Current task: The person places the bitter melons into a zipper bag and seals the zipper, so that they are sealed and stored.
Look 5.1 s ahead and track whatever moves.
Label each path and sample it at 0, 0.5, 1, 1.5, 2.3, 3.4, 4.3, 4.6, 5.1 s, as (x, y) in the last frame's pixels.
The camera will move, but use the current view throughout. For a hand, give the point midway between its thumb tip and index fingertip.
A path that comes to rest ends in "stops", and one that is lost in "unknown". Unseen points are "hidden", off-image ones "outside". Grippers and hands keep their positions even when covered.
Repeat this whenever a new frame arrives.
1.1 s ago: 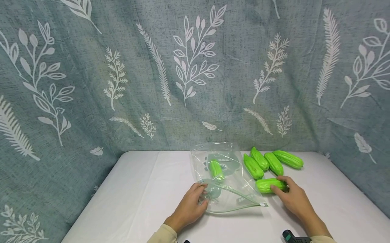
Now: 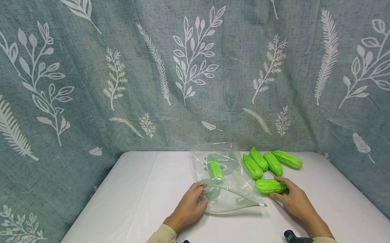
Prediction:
green bitter melon: (270, 186) (271, 183) (271, 181) (272, 179) (272, 178) (270, 175) (259, 175) (254, 177) (251, 180)
right hand: (273, 183) (275, 180) (276, 179) (277, 177) (277, 177) (275, 174) (265, 174) (261, 176) (258, 177)

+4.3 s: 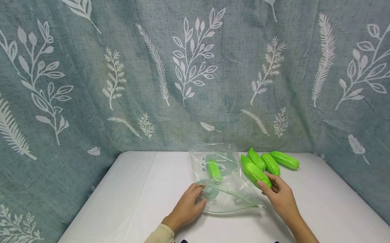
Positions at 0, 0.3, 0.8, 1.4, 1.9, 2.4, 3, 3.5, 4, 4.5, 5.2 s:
green bitter melon: (257, 175) (253, 178) (250, 180) (243, 185) (235, 191) (230, 199) (226, 207) (224, 208) (225, 205) (224, 202) (228, 198)
right hand: (263, 175) (259, 176) (256, 177) (249, 182) (242, 189) (237, 195) (232, 202) (230, 204) (228, 199) (229, 197) (234, 194)

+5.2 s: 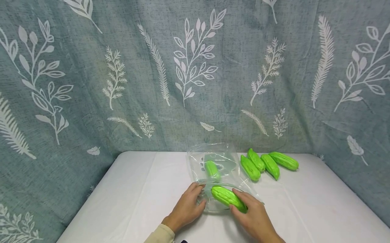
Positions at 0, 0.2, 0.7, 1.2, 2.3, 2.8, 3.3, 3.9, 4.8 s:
green bitter melon: (229, 198) (229, 199) (229, 197) (228, 194) (228, 186) (229, 188) (229, 188) (228, 182) (221, 176)
right hand: (234, 194) (235, 194) (235, 194) (235, 192) (233, 187) (235, 192) (235, 191) (234, 188) (228, 177)

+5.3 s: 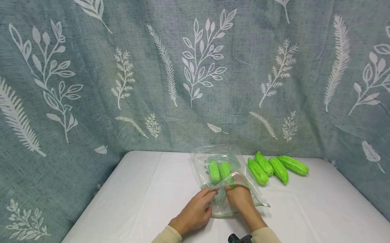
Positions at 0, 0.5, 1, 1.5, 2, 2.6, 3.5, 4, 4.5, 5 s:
green bitter melon: (227, 174) (227, 175) (228, 179) (223, 170) stops

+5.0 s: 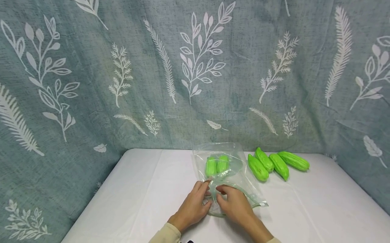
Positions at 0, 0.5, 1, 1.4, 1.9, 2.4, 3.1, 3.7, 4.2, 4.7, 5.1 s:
right hand: (220, 188) (219, 190) (232, 177) (252, 168) (263, 173) (267, 175) (273, 176) (277, 175) (273, 171) (267, 168) (265, 168)

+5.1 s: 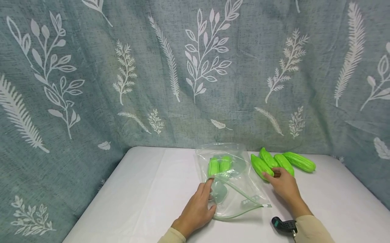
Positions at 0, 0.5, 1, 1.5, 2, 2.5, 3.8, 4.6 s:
green bitter melon: (262, 168) (265, 169) (265, 171) (267, 172) (270, 174) (277, 175) (280, 178) (281, 183)
right hand: (270, 169) (274, 171) (275, 172) (277, 172) (282, 169) (292, 168) (288, 171) (288, 176)

